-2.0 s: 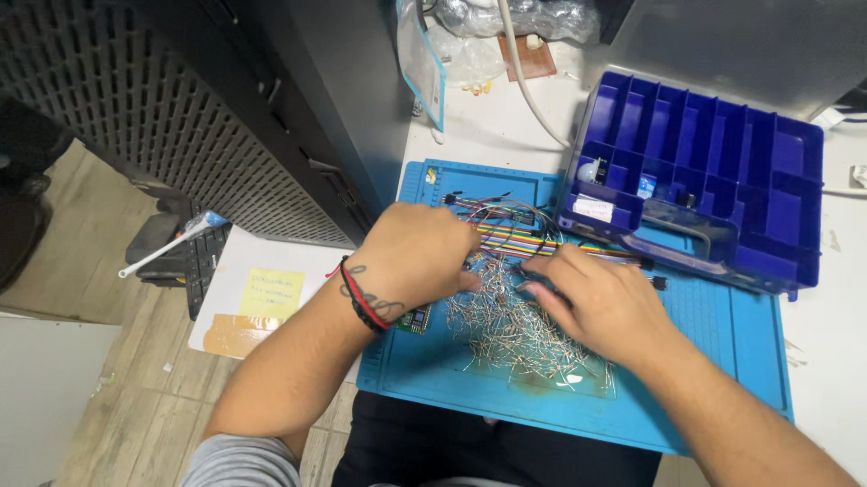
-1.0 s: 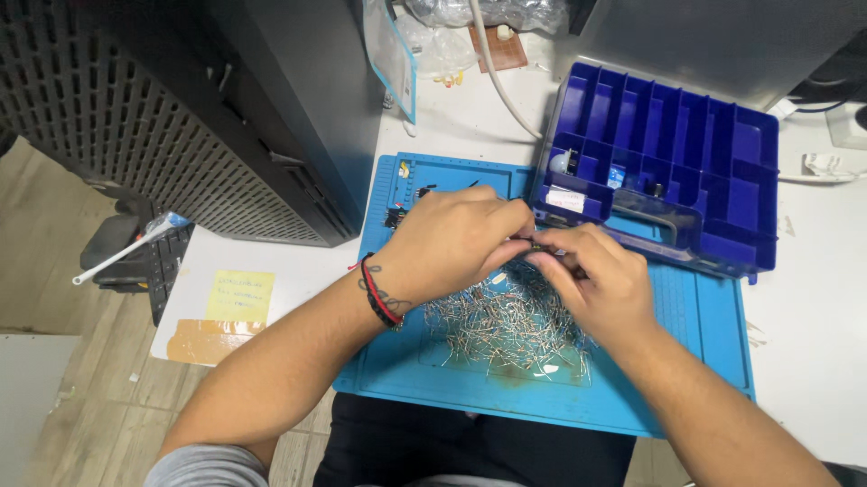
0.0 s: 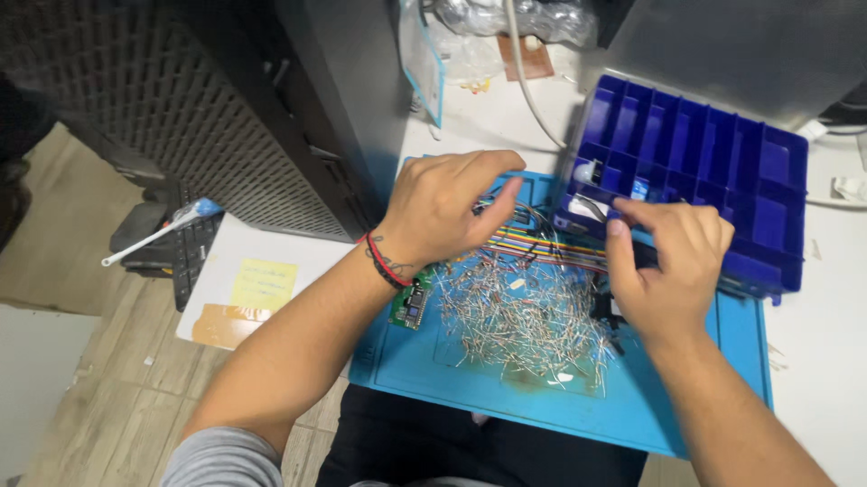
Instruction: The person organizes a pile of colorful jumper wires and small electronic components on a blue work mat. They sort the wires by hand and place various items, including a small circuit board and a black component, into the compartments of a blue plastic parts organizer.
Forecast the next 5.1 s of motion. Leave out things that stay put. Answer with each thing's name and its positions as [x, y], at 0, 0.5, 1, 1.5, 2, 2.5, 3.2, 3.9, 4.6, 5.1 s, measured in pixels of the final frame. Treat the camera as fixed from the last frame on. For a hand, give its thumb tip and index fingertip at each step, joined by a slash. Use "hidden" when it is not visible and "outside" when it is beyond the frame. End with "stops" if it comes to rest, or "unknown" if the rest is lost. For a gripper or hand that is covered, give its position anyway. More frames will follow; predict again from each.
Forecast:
small green circuit board: [412, 300] [419, 279] [489, 236] [532, 190] [568, 151] [599, 118] stops
small resistor with thin wire leads: hidden hidden hidden hidden hidden hidden hidden hidden [535, 269] [569, 253]
left hand: [514, 178]/[518, 168] [423, 302]/[400, 293] [474, 251]/[491, 224] [610, 86]/[601, 79] [622, 89]/[599, 105] [589, 179]/[588, 166] [504, 182]/[505, 174] [522, 217]/[513, 216] [544, 287]/[541, 255] [561, 252]/[567, 247]
right hand: [619, 221]/[617, 212] [588, 242]/[585, 236] [578, 251]/[573, 240] [581, 247]/[572, 240] [577, 246]/[568, 242] [590, 239]/[583, 227] [488, 334]/[492, 299] [515, 314]/[519, 289] [542, 276]/[536, 270] [571, 254]/[574, 243]

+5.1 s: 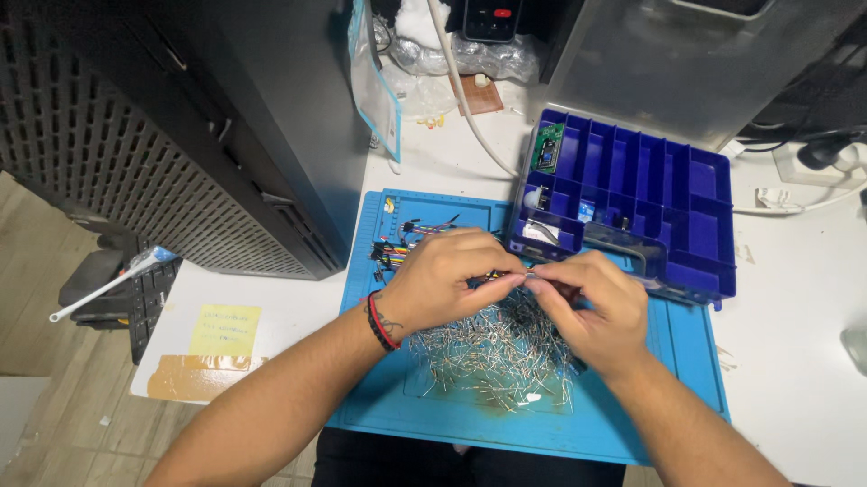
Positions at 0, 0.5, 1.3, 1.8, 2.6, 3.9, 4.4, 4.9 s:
right hand: [530, 277]/[532, 266] [535, 268]/[534, 266] [530, 273]/[531, 268] [536, 272]/[535, 273] [527, 280]/[530, 280] [527, 282]/[536, 284] stops

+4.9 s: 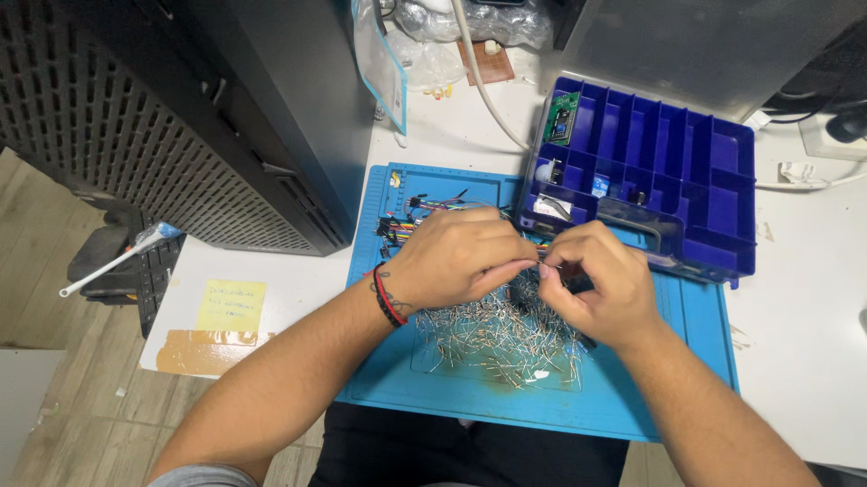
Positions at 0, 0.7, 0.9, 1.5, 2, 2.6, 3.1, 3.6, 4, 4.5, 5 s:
small resistor with thin wire leads: [539, 262] [537, 256] [538, 251] [537, 244] [541, 251] [546, 249] [542, 250] [532, 254] [538, 246] [538, 254] [537, 256]
left hand: [528, 259]/[527, 256] [525, 247]/[529, 247] [526, 247]/[531, 245] [519, 232]/[527, 229] [533, 245]/[539, 244] [534, 247]/[547, 247] [532, 249]/[537, 244] [525, 248]/[520, 250] [524, 247]/[526, 234] [531, 248]/[533, 247] [533, 249]/[533, 247]
right hand: [539, 259]/[546, 265] [541, 258]/[549, 263] [542, 255]/[552, 260] [548, 249]/[561, 250] [537, 253]/[546, 255] [547, 250]/[552, 235] [543, 250]/[547, 246] [543, 248]/[541, 248] [553, 246]/[557, 246] [537, 255]/[544, 252] [537, 257]/[541, 255]

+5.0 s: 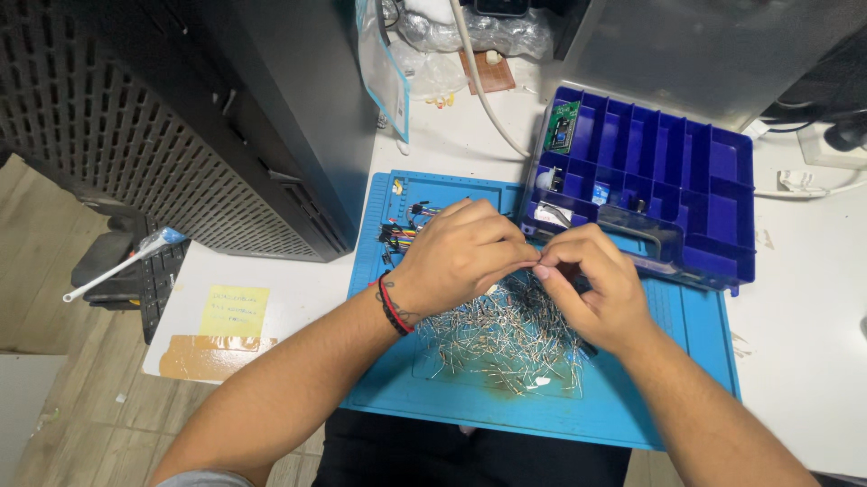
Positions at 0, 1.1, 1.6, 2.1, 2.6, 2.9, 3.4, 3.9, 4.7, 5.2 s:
right hand: [538, 265]/[542, 263] [533, 272]/[544, 269] [535, 267]/[541, 267] [539, 264]/[547, 263] [544, 262]/[543, 263] [544, 260]/[543, 263] [548, 263]/[561, 239] [551, 261]/[551, 222] [560, 248]/[550, 259] [547, 263]/[556, 219]

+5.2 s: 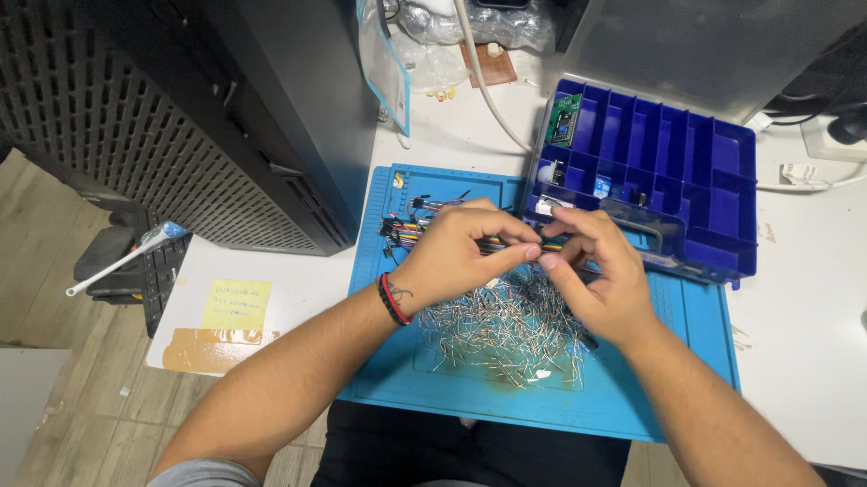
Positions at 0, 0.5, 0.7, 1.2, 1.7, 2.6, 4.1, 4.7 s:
small resistor with thin wire leads: [542, 250] [542, 247] [542, 248] [682, 142] hidden hidden hidden hidden
small resistor with thin wire leads: hidden hidden hidden hidden hidden hidden [460, 320] [534, 242]
left hand: [530, 251]/[536, 241] [534, 255]/[539, 244] [535, 255]/[539, 242] [522, 225]/[526, 213] [513, 216]/[518, 205] [436, 191]/[458, 171] [444, 193]/[468, 177] [536, 257]/[536, 229]
right hand: [547, 256]/[556, 212] [525, 275]/[545, 210] [524, 274]/[545, 210] [666, 172]/[710, 103] [679, 162]/[727, 82] [458, 341]/[463, 284] [462, 323]/[474, 318] [533, 242]/[537, 235]

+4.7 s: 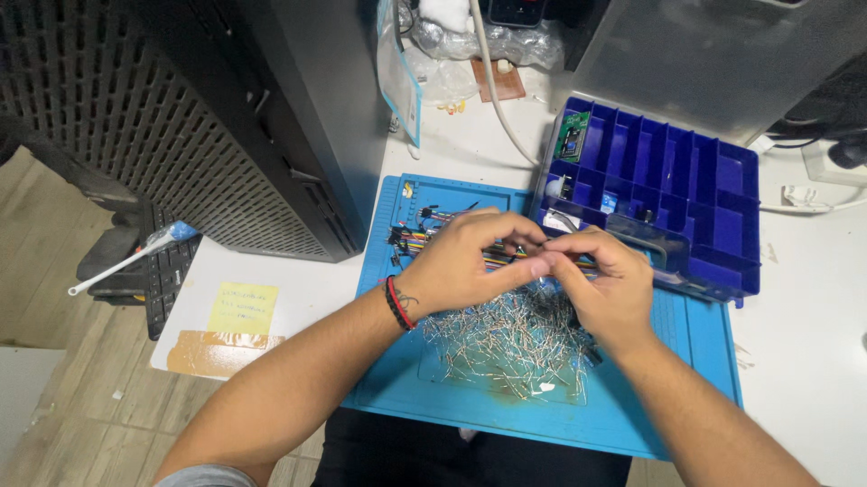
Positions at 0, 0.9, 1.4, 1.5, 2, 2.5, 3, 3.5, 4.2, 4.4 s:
left hand: [548, 268]/[547, 241] [540, 252]/[546, 249] [534, 250]/[542, 242] [534, 249]/[542, 241] [538, 250]/[544, 246] [533, 255]/[541, 248] [535, 252]/[540, 243] [535, 257]/[537, 251] [533, 253]/[540, 248] [527, 241]/[537, 235]
right hand: [542, 254]/[547, 247] [550, 250]/[551, 242] [542, 256]/[553, 248] [544, 254]/[554, 247] [541, 254]/[546, 248] [550, 253]/[549, 251] [549, 255]/[549, 252] [543, 261]/[548, 258] [558, 262]/[561, 264] [574, 257]/[582, 259]

